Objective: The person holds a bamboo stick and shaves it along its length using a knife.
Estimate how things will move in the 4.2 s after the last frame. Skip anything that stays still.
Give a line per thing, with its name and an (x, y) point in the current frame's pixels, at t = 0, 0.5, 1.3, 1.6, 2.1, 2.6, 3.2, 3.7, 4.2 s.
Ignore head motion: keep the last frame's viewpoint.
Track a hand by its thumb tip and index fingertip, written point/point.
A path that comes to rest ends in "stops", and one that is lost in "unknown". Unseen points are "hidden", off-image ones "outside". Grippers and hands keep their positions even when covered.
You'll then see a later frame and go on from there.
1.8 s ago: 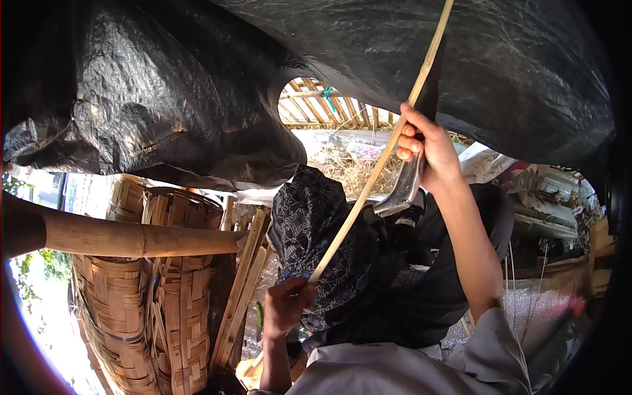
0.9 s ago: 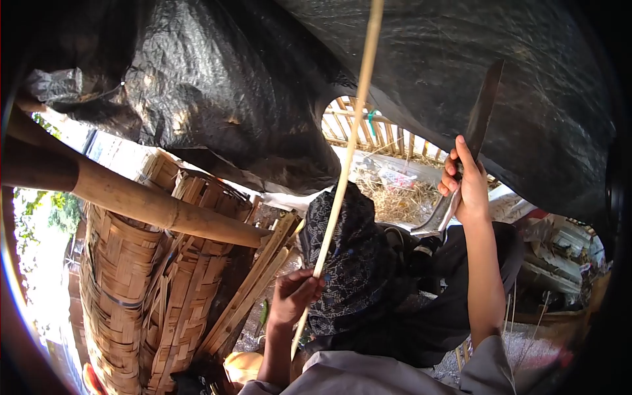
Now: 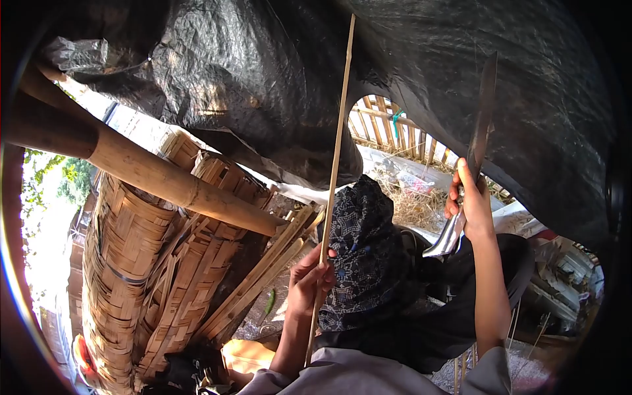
thin bamboo stick: (335, 176) (355, 190) (365, 227) (368, 224) (357, 217) (359, 199) (371, 212) stops
long dark-bladed knife: (476, 153) (437, 205) (353, 240) (357, 232) (338, 266) (344, 243) (350, 251) (351, 243) (351, 256)
left hand: (324, 265)/(329, 244) (340, 264)/(346, 258) (348, 279)/(351, 281) (349, 286)/(350, 283) (340, 282)/(340, 280) (349, 254)/(353, 256) (351, 278)/(355, 281) (351, 276)/(350, 268) (349, 279)/(348, 271)
right hand: (464, 159)/(457, 184) (423, 197)/(424, 210) (375, 258)/(394, 251) (379, 249)/(397, 244) (361, 279)/(378, 258) (368, 257)/(381, 241) (367, 262)/(391, 246) (374, 255)/(397, 243) (370, 263)/(394, 249)

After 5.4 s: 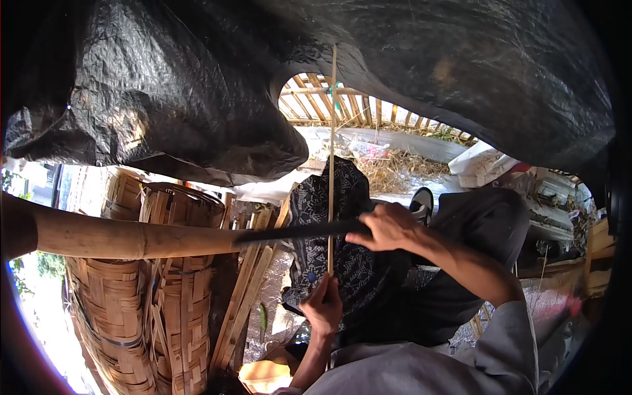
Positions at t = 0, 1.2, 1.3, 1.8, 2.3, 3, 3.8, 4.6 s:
thin bamboo stick: (331, 202) (316, 192) (315, 192) (315, 196) (314, 193) (312, 193) (318, 195) (324, 197)
long dark-bladed knife: (321, 229) (309, 222) (312, 243) (314, 229) (319, 244) (313, 233) (316, 206) (314, 260)
left hand: (333, 280)/(327, 273) (320, 263)/(321, 269) (317, 264)/(319, 271) (318, 262)/(320, 270) (317, 261)/(319, 264) (316, 257)/(315, 258) (322, 263)/(320, 265) (325, 271)/(322, 268)
right hand: (349, 241)/(374, 227) (338, 237)/(362, 222) (338, 249)/(364, 229) (342, 237)/(368, 221) (346, 253)/(369, 233) (341, 238)/(363, 217) (342, 215)/(370, 204) (338, 267)/(362, 245)

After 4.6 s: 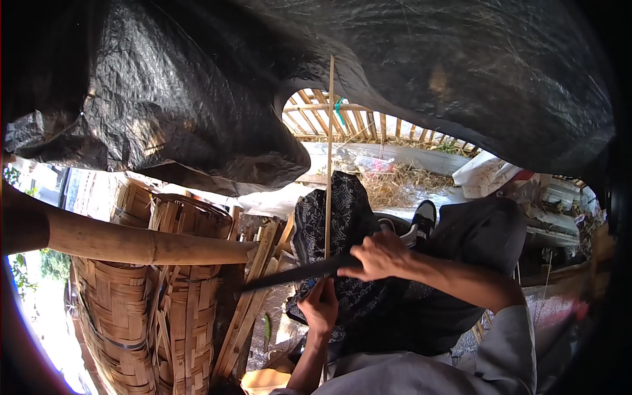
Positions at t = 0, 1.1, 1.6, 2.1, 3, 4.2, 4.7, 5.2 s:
thin bamboo stick: (328, 209) (324, 218) (329, 213) (330, 213) (327, 213) (329, 222) (328, 223) (335, 220)
long dark-bladed knife: (318, 269) (318, 281) (319, 273) (323, 274) (318, 252) (326, 206) (332, 208) (338, 182)
left hand: (329, 280)/(326, 277) (326, 298)/(320, 295) (330, 290)/(324, 288) (328, 296)/(323, 293) (325, 292)/(322, 289) (326, 288)/(323, 283) (326, 286)/(323, 281) (332, 289)/(328, 285)
right hand: (341, 276)/(365, 255) (344, 284)/(367, 261) (347, 268)/(370, 249) (350, 274)/(371, 251) (345, 262)/(373, 250) (349, 219)/(372, 213) (356, 220)/(378, 214) (364, 195)/(392, 206)

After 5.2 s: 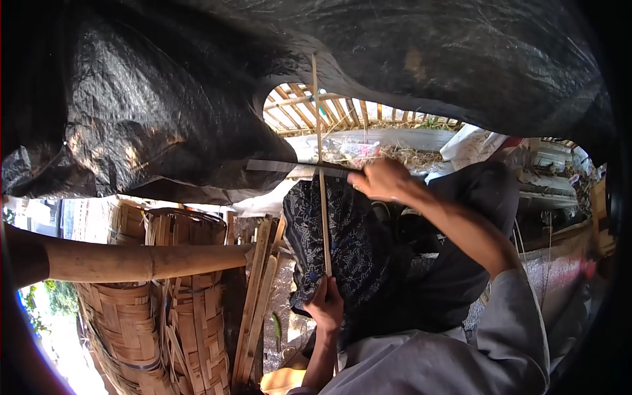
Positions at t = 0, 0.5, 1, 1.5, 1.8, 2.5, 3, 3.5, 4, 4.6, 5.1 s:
thin bamboo stick: (324, 209) (321, 204) (325, 205) (334, 230) (333, 213) (334, 214) (320, 212) (319, 235) (314, 230) (321, 217) (323, 216)
long dark-bladed knife: (322, 171) (324, 253) (316, 183) (325, 160) (320, 166) (300, 232) (303, 238) (305, 175) (303, 218) (314, 235) (312, 226)
left hand: (331, 279)/(326, 275) (329, 284)/(325, 280) (330, 289)/(331, 290) (328, 325)/(331, 330) (325, 314)/(325, 317) (332, 257)/(321, 257) (327, 248)/(332, 249) (324, 264)/(334, 273) (325, 278)/(327, 285) (326, 267)/(329, 275) (324, 263)/(331, 276)
right hand: (350, 180)/(380, 187) (349, 250)/(368, 223) (349, 199)/(374, 202) (352, 172)/(380, 176) (352, 185)/(374, 194) (327, 238)/(346, 223) (332, 244)/(354, 224) (336, 194)/(363, 200) (333, 227)/(364, 216) (341, 236)/(365, 216) (340, 230)/(361, 211)

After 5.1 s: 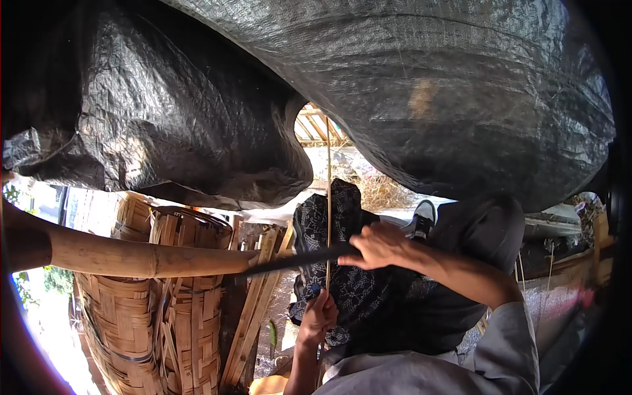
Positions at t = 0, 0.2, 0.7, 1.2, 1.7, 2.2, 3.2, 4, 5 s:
thin bamboo stick: (328, 247) (327, 256) (308, 249) (323, 253) (316, 270) (283, 274) (271, 260) (279, 218) (290, 232)
long dark-bladed knife: (316, 257) (320, 277) (320, 257) (324, 270) (323, 246) (384, 159) (273, 234) (290, 288) (292, 281)
left hand: (323, 291)/(328, 304) (326, 291)/(333, 309) (316, 297)/(328, 314) (326, 308)/(326, 319) (314, 314)/(320, 330) (295, 328)/(306, 337) (291, 340)/(306, 340) (296, 298)/(309, 296) (294, 296)/(318, 300)
right hand: (343, 265)/(365, 247) (347, 280)/(365, 255) (345, 263)/(368, 243) (351, 274)/(377, 254) (347, 254)/(369, 239) (397, 180)/(409, 205) (324, 243)/(344, 215) (337, 288)/(348, 241) (340, 274)/(353, 233)

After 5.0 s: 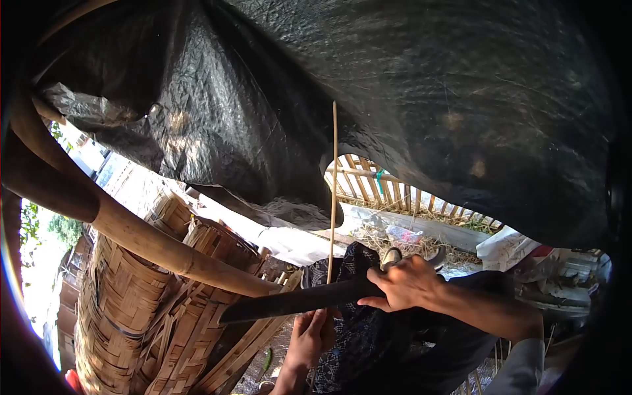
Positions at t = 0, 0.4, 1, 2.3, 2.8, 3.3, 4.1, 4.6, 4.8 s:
thin bamboo stick: (331, 255) (329, 244) (329, 250) (328, 251) (322, 295) (292, 280) (327, 291) (329, 286) (331, 278)
long dark-bladed knife: (321, 297) (322, 309) (361, 183) (334, 293) (348, 260) (398, 229) (344, 289) (318, 297) (329, 286)
left hand: (320, 309)/(340, 318) (325, 326)/(327, 315) (320, 306)/(340, 315) (331, 312)/(335, 316) (316, 322)/(328, 337) (302, 294)/(290, 302) (324, 312)/(331, 324) (328, 310)/(330, 307) (330, 306)/(331, 305)
right hand: (364, 297)/(382, 268) (365, 312)/(381, 278) (399, 211)/(420, 215) (373, 279)/(388, 255) (377, 270)/(400, 254) (418, 262)/(429, 278) (371, 317)/(383, 313) (344, 311)/(351, 294) (354, 298)/(359, 279)

